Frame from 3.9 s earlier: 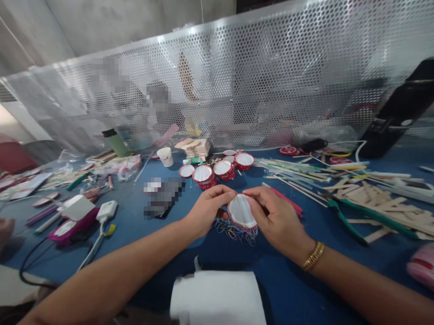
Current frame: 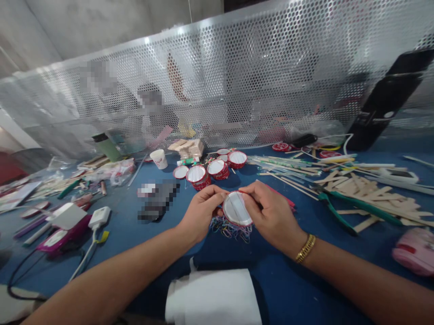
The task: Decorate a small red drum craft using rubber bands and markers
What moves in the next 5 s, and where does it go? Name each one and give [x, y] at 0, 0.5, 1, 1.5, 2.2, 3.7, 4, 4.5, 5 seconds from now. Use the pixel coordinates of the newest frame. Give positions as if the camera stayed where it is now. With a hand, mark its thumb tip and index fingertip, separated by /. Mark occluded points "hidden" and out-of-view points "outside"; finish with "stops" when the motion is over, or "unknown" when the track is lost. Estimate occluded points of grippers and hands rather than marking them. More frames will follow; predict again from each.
small red drum with white top: [237, 209] [240, 201] [238, 199] [240, 201] [239, 202] [240, 208] [240, 208] [243, 204] [243, 205]
left hand: [231, 193]/[226, 200] [238, 202]/[233, 186] [242, 216]/[236, 183] [246, 223]/[235, 188] [245, 221]/[236, 188] [230, 191]/[227, 195] [231, 191]/[225, 198] [242, 212]/[231, 192] [242, 211]/[233, 192]
right hand: [242, 196]/[239, 194] [248, 190]/[243, 186] [250, 186]/[239, 183] [250, 187]/[241, 185] [249, 187]/[241, 185] [246, 193]/[240, 191] [246, 191]/[240, 191] [249, 189]/[243, 191] [249, 189]/[243, 190]

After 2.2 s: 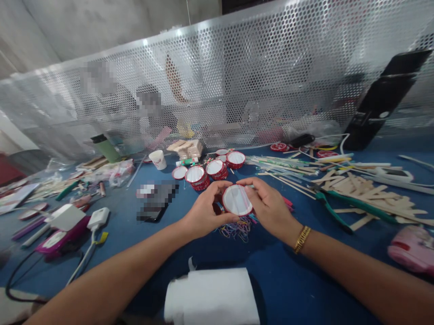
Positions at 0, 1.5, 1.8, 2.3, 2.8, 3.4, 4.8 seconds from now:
small red drum with white top: [237, 201] [238, 208] [238, 208] [241, 204] [241, 204] [242, 195] [250, 246]
left hand: [243, 220]/[234, 188] [228, 191]/[226, 195] [229, 191]/[224, 198] [240, 212]/[229, 192] [240, 210]/[232, 192] [222, 191]/[225, 191] [227, 196]/[223, 196]
right hand: [247, 187]/[239, 185] [244, 193]/[238, 191] [244, 191]/[238, 191] [247, 189]/[241, 191] [247, 188]/[242, 190] [252, 183]/[247, 183] [233, 215]/[238, 217]

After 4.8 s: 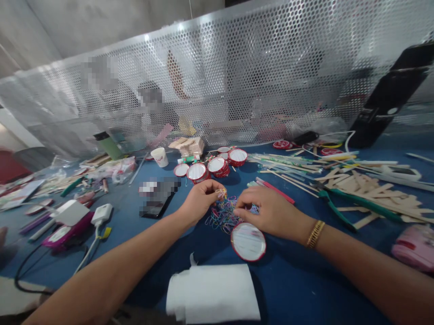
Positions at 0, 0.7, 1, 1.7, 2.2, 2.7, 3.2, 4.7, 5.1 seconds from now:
small red drum with white top: [248, 242] [248, 242] [248, 242] [248, 242] [248, 242] [248, 242] [248, 242] [245, 209] [241, 201]
left hand: [228, 193]/[224, 193] [234, 197]/[230, 192] [230, 194]/[228, 191] [227, 195]/[223, 194] [229, 198]/[224, 198] [233, 199]/[224, 198] [234, 201]/[229, 203] [235, 198]/[236, 189] [233, 196]/[232, 184]
right hand: [234, 212]/[239, 214] [243, 190]/[243, 195] [243, 193]/[241, 190] [243, 222]/[242, 227] [239, 234]/[235, 237] [239, 201]/[237, 195] [238, 199]/[239, 204] [253, 205]/[247, 197] [247, 197]/[249, 198]

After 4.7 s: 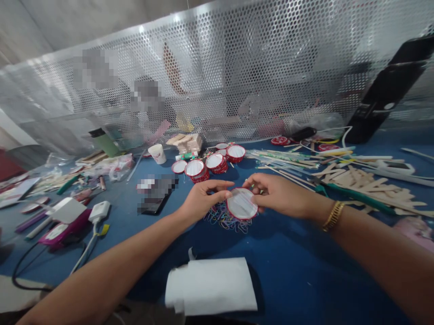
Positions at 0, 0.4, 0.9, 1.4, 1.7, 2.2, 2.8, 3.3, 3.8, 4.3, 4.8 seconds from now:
small red drum with white top: [242, 204] [239, 196] [238, 195] [237, 194] [237, 191] [237, 186] [238, 185] [234, 198] [235, 197] [235, 198] [235, 192]
left hand: [233, 194]/[234, 185] [231, 192]/[230, 180] [234, 198]/[231, 182] [237, 206]/[231, 185] [240, 208]/[233, 184] [239, 203]/[235, 199] [238, 203]/[240, 203] [229, 186]/[231, 189] [227, 184]/[229, 181] [227, 184]/[231, 183] [226, 188]/[222, 194]
right hand: [251, 200]/[245, 193] [244, 193]/[246, 194] [243, 193]/[244, 192] [241, 193]/[245, 191] [241, 189]/[245, 189] [241, 185]/[247, 186] [241, 185]/[248, 186] [238, 195]/[240, 195] [242, 195]/[242, 195] [241, 196]/[241, 196] [238, 190]/[242, 190]

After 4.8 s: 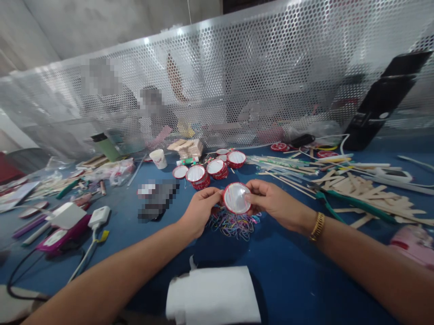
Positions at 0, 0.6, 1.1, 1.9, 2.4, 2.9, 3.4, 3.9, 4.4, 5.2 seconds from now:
small red drum with white top: [237, 199] [234, 199] [232, 201] [231, 217] [234, 210] [234, 212] [235, 213] [235, 213] stops
left hand: [228, 195]/[224, 200] [229, 190]/[232, 187] [228, 188]/[233, 189] [218, 186]/[229, 189] [222, 192]/[233, 192] [220, 191]/[230, 190] stops
right hand: [240, 196]/[244, 196] [240, 196]/[240, 195] [239, 195]/[236, 190] [237, 202]/[236, 201] [240, 197]/[244, 198] [242, 201]/[238, 197] [242, 201]/[240, 199] [242, 200]/[240, 198] stops

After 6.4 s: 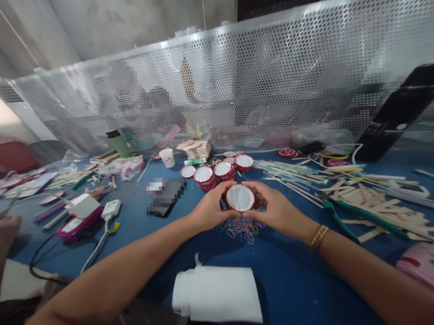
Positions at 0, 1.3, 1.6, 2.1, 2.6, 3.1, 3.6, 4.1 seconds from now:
small red drum with white top: [240, 199] [235, 203] [241, 210] [242, 214] [243, 203] [239, 207] [257, 184] [259, 183]
left hand: [242, 216]/[238, 185] [232, 191]/[231, 191] [239, 195]/[236, 197] [239, 198]/[233, 200] [251, 219]/[243, 187] [241, 201]/[239, 195] [230, 187]/[235, 186] [258, 258]/[261, 203]
right hand: [243, 214]/[241, 186] [242, 206]/[240, 204] [248, 199]/[247, 202] [248, 203]/[248, 206] [253, 194]/[249, 190] [239, 224]/[236, 189] [251, 198]/[256, 173] [253, 195]/[260, 174]

